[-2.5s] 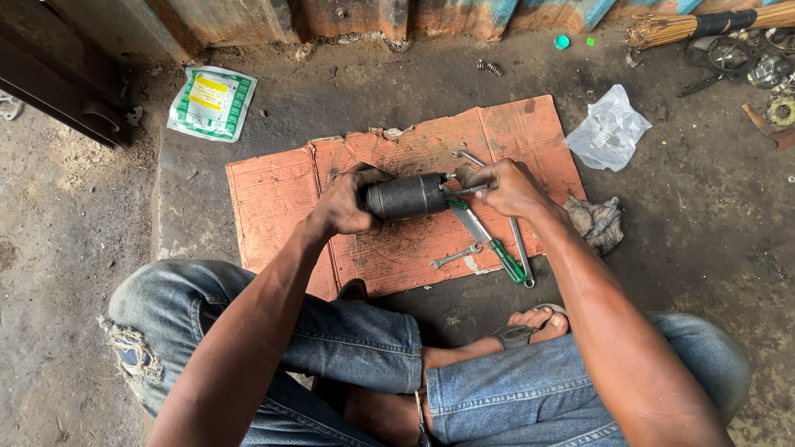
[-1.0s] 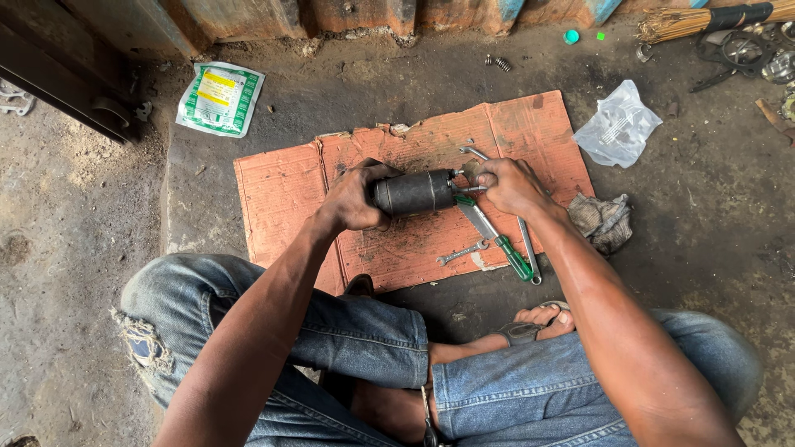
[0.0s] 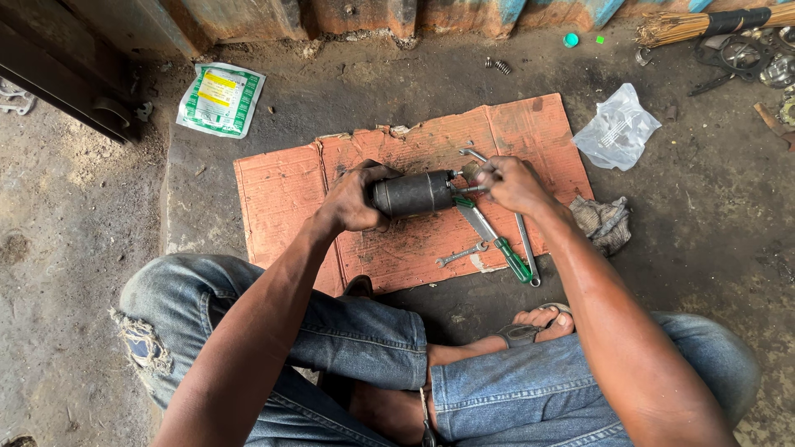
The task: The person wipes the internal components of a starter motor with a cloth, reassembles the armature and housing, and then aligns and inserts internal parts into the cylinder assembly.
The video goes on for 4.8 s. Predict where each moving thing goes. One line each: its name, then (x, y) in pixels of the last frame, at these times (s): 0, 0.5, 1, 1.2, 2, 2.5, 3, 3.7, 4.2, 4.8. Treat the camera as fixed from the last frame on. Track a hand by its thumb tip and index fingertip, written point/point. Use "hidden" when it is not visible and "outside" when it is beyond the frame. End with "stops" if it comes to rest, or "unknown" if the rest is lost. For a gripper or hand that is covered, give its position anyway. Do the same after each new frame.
black cylindrical starter motor: (411, 195) (411, 195) (411, 194) (412, 194) (411, 197) (415, 204) (407, 215) (477, 160) (467, 156) (467, 153)
small metal socket wrench: (475, 189) (477, 188) (480, 186) (474, 190) (479, 192) (474, 200) (484, 167) (491, 106) (484, 107) (483, 109)
left hand: (380, 232)/(397, 178) (380, 230)/(396, 178) (380, 230)/(396, 179) (382, 230)/(396, 178) (379, 231)/(398, 181) (386, 234)/(395, 189) (442, 236)/(435, 213) (485, 191)/(491, 113) (481, 185)/(482, 120) (484, 181)/(481, 122)
right hand: (481, 184)/(479, 180) (480, 191)/(478, 186) (481, 188)/(481, 178) (484, 183)/(485, 191) (477, 199)/(476, 191) (482, 208)/(477, 198) (481, 180)/(474, 170) (473, 99)/(464, 82) (491, 83)/(502, 70) (487, 82)/(502, 82)

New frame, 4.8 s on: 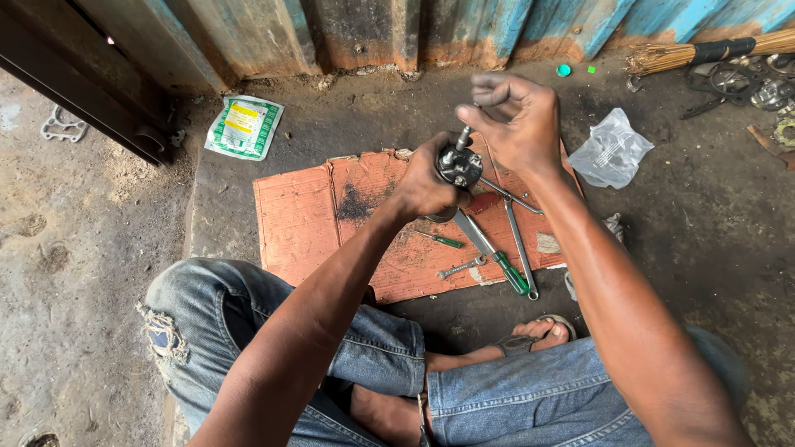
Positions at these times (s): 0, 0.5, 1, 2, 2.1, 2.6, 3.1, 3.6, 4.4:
black cylindrical starter motor: (456, 174) (455, 172) (453, 170) (450, 171) (450, 170) (443, 166) stops
small metal socket wrench: (466, 134) (464, 133) (462, 131) (463, 127) (469, 123) (455, 159) (457, 146) (458, 144) (465, 166)
left hand: (471, 199)/(469, 146) (468, 197)/(466, 154) (468, 198)/(465, 152) (463, 200)/(463, 153) (462, 200)/(463, 154) (464, 189)/(458, 144) (459, 190)/(457, 141) (460, 188)/(456, 143) (463, 188)/(451, 136)
right hand: (469, 111)/(481, 110) (462, 108)/(480, 111) (464, 103)/(480, 105) (470, 99)/(489, 101) (481, 93)/(497, 93) (448, 136)/(466, 133) (456, 140)/(441, 113) (463, 141)/(446, 102) (451, 173)/(459, 157)

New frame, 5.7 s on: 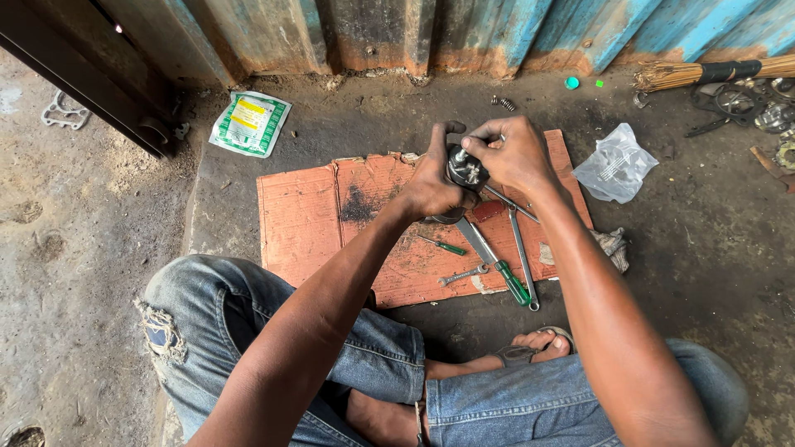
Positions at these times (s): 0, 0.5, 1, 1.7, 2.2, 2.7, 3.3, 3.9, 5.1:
black cylindrical starter motor: (462, 174) (459, 176) (462, 180) (445, 167) (440, 165) (440, 166) (440, 165) (441, 164) (450, 172)
small metal socket wrench: (478, 144) (462, 154) (469, 155) (505, 162) hidden hidden hidden hidden hidden
left hand: (470, 205)/(461, 130) (466, 206)/(457, 128) (471, 211)/(460, 129) (456, 195)/(455, 147) (454, 188)/(448, 145) (457, 188)/(446, 148) (462, 189)/(451, 150) (462, 192)/(451, 151) (467, 201)/(458, 152)
right hand: (467, 147)/(472, 146) (470, 153)/(466, 142) (485, 154)/(459, 136) (488, 180)/(473, 140) (416, 225)/(430, 199) (421, 234)/(424, 200) (451, 168)/(455, 157) (453, 173)/(455, 161) (461, 146)/(462, 141)

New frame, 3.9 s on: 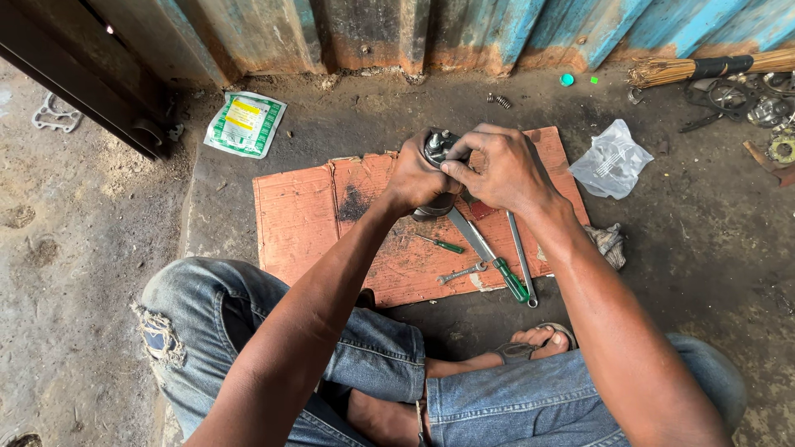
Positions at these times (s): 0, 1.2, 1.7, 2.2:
right hand: (450, 169)/(452, 157) (457, 142)/(458, 138) (413, 216)/(431, 189) (414, 222)/(427, 190)

